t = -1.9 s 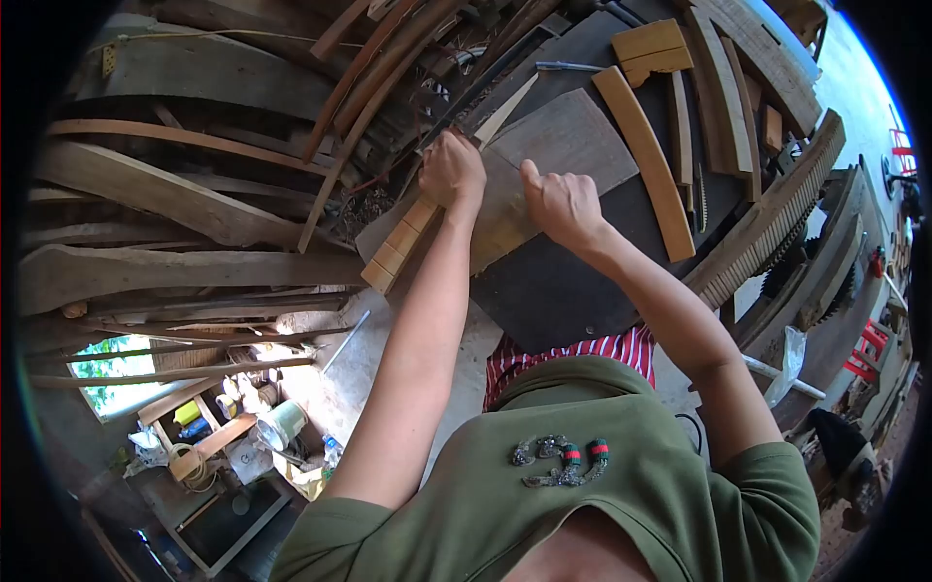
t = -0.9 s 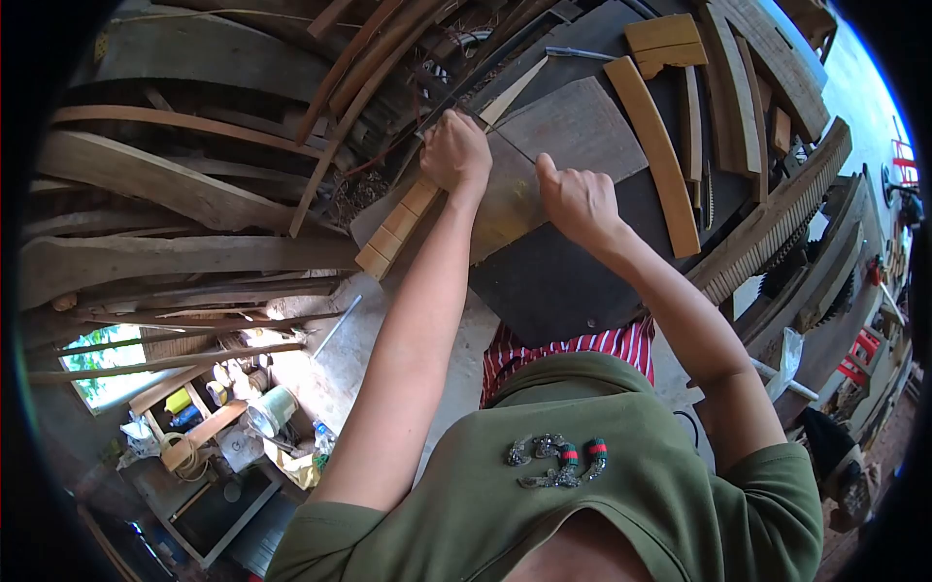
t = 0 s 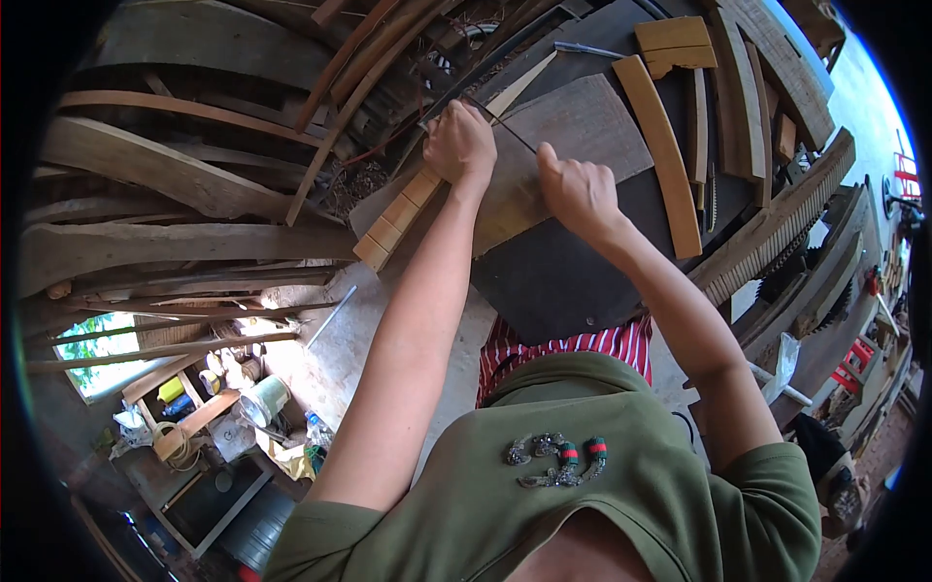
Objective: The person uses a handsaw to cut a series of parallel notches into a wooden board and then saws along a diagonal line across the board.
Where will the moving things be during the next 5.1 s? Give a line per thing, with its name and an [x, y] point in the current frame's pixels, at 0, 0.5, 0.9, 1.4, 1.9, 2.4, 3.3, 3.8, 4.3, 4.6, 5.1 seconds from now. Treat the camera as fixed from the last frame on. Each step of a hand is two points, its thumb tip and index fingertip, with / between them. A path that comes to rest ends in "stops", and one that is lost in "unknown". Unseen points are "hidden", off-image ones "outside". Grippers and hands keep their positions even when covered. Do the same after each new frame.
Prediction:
thin-bladed handsaw: [511, 131] [512, 132] [508, 128] [502, 124] [517, 138] [547, 141] [501, 172] [494, 167] [491, 161] [502, 170] [488, 157]
tapered notched wooden board: [434, 172] [435, 173] [433, 172] [434, 174] [436, 171] [437, 161] [434, 197] stops
left hand: [463, 105]/[462, 119] [464, 104]/[461, 119] [463, 103]/[461, 118] [464, 103]/[462, 119] [464, 103]/[461, 118] [443, 133]/[434, 135] [453, 141]/[445, 147] [452, 140]/[447, 150] [453, 135]/[449, 147] stops
right hand: [548, 169]/[548, 160] [554, 175]/[554, 168] [545, 167]/[548, 159] [541, 163]/[545, 156] [559, 181]/[562, 177] [589, 193]/[598, 194] [547, 215]/[549, 207] [525, 194]/[527, 191] [526, 193]/[528, 185] [536, 205]/[539, 197] [520, 189]/[521, 180]

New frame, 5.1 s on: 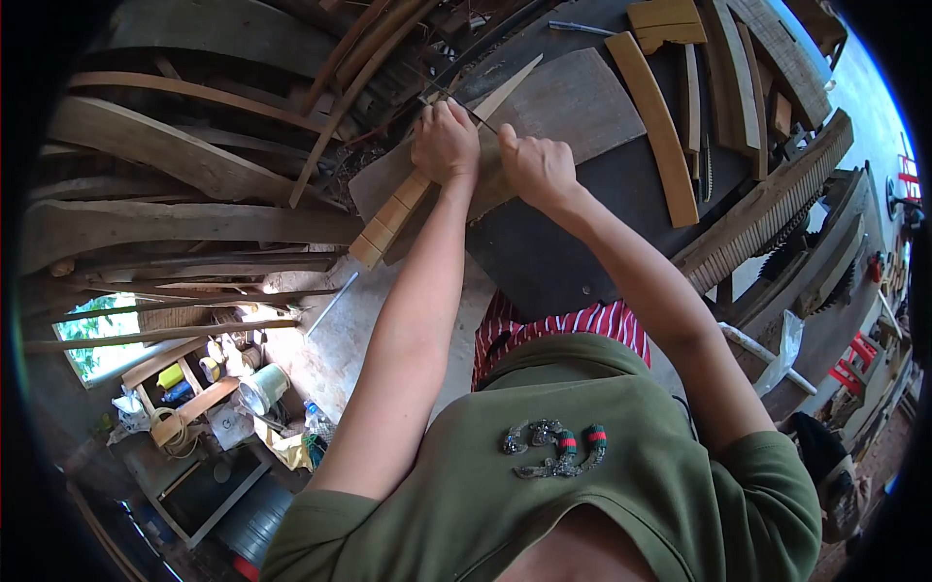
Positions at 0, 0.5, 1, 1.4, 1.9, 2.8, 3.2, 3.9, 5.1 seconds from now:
thin-bladed handsaw: [482, 122] [483, 121] [497, 134] [492, 131] [508, 144] [513, 151] [508, 146] [478, 120] [487, 126]
right hand: [513, 153]/[514, 145] [516, 154]/[518, 145] [531, 170]/[535, 163] [528, 164]/[529, 157] [540, 176]/[542, 170] [547, 183]/[548, 177] [538, 175]/[539, 168] [509, 147]/[511, 140] [518, 154]/[520, 146]

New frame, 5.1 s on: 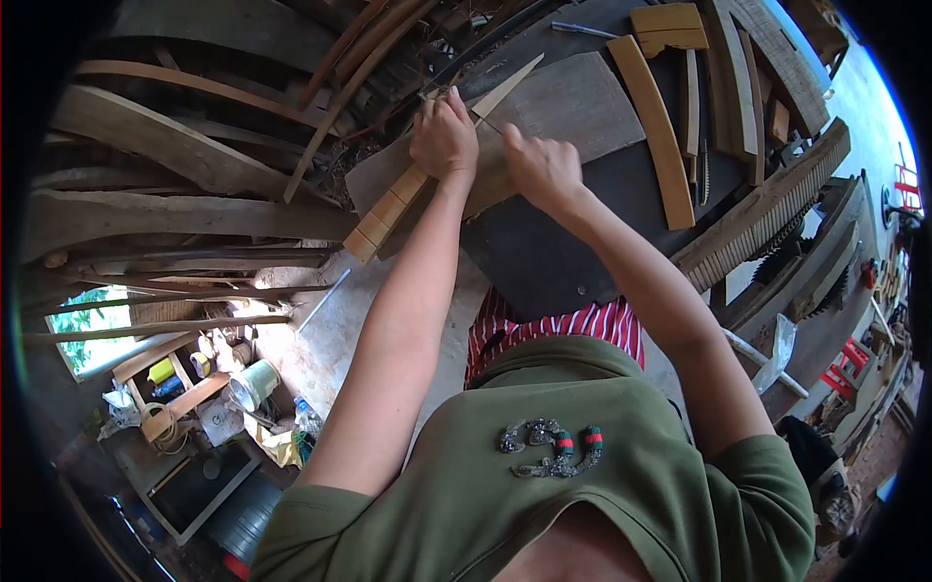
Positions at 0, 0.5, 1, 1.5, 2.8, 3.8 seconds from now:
thin-bladed handsaw: [488, 124] [479, 118] [485, 121] [495, 130] [491, 126] [510, 147]
right hand: [517, 153]/[519, 145] [508, 144]/[507, 136] [512, 149]/[514, 141] [526, 161]/[528, 153] [520, 156]/[524, 151] [542, 179]/[544, 172]

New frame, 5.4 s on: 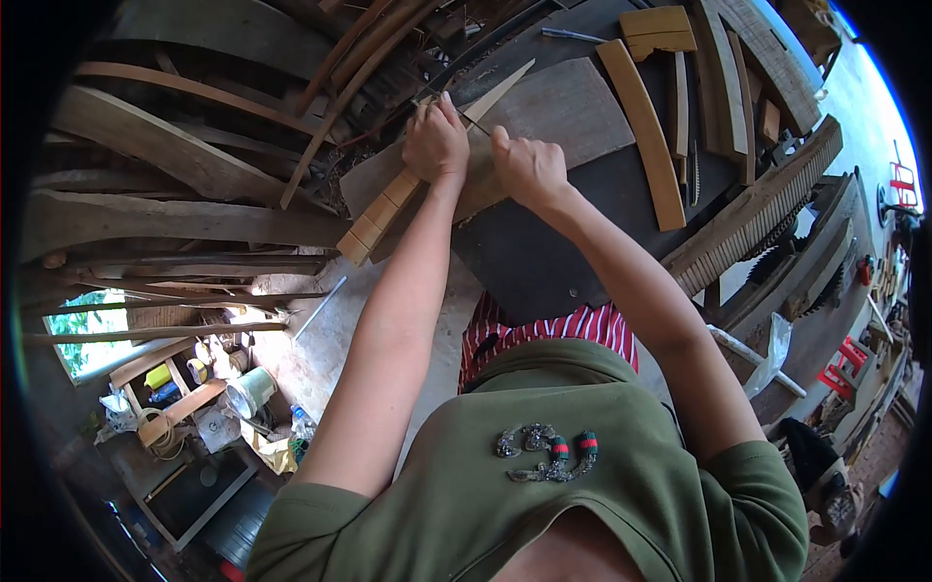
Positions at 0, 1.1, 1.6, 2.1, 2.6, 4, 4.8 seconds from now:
thin-bladed handsaw: [478, 127] [494, 144] [495, 147] [487, 134] [468, 118] [465, 114] [478, 123]
right hand: [503, 154]/[506, 148] [527, 175]/[529, 170] [530, 182]/[532, 179] [519, 166]/[523, 162] [495, 146]/[498, 138] [492, 140]/[496, 136] [507, 150]/[509, 146]

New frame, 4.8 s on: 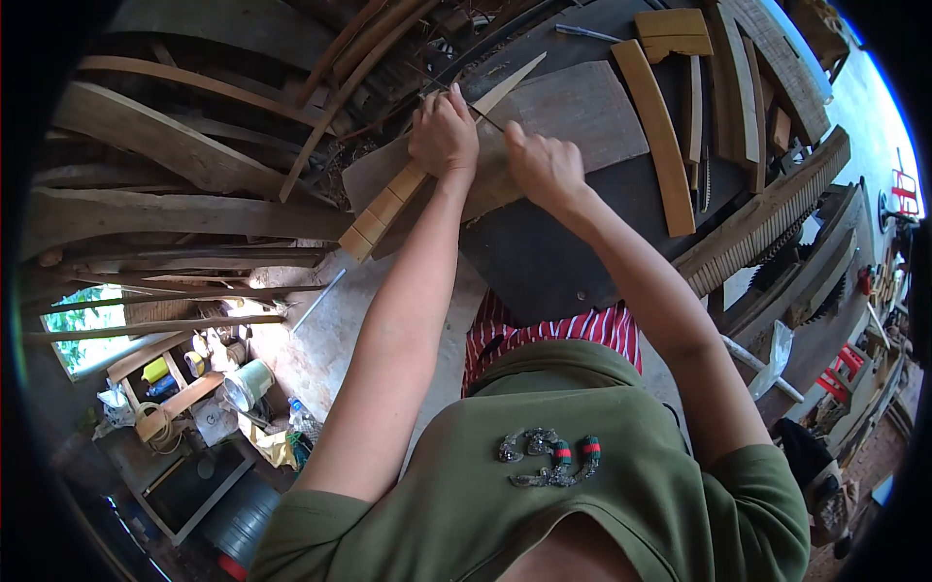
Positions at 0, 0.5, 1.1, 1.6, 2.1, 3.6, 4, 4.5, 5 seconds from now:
thin-bladed handsaw: [489, 121] [480, 114] [498, 128] [508, 139] [501, 132] [460, 92] [494, 45] [505, 137] [500, 134]
left hand: [455, 86]/[449, 103] [453, 85]/[446, 104] [452, 83]/[447, 104] [451, 86]/[445, 105] [452, 84]/[447, 103] [449, 89]/[444, 103] [453, 90]/[449, 105] [459, 105]/[446, 116] [440, 94]/[438, 107]
right hand: [519, 150]/[521, 145] [505, 138]/[508, 132] [532, 160]/[536, 155] [543, 175]/[544, 170] [532, 166]/[534, 161] [494, 133]/[496, 126] [531, 99]/[535, 102] [546, 179]/[551, 177] [536, 172]/[537, 161]

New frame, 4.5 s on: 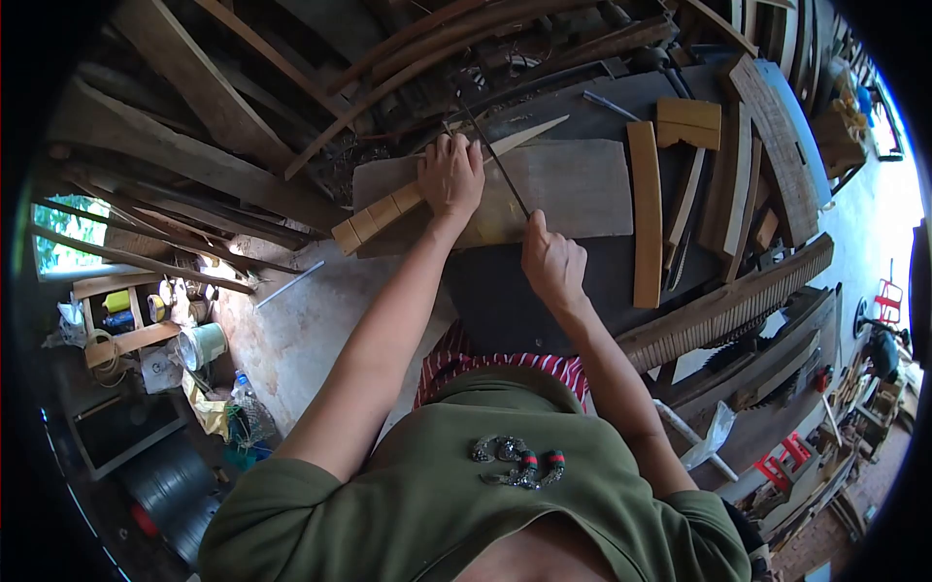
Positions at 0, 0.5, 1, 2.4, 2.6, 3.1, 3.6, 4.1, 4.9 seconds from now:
thin-bladed handsaw: [510, 183] [506, 180] [492, 156] [484, 138] [485, 135] [496, 159] [500, 164] [485, 133] [486, 132]
left hand: [477, 143]/[463, 149] [464, 128]/[458, 139] [468, 127]/[461, 132] [470, 127]/[462, 136] [470, 127]/[462, 135] [472, 137]/[470, 145] [470, 126]/[466, 134] stops
right hand: [535, 230]/[540, 229] [528, 222]/[531, 213] [516, 197]/[519, 193] [506, 179]/[513, 175] [506, 178]/[513, 175] [517, 199]/[522, 193] [522, 208]/[527, 202] [506, 172]/[513, 171] [505, 176]/[513, 172]

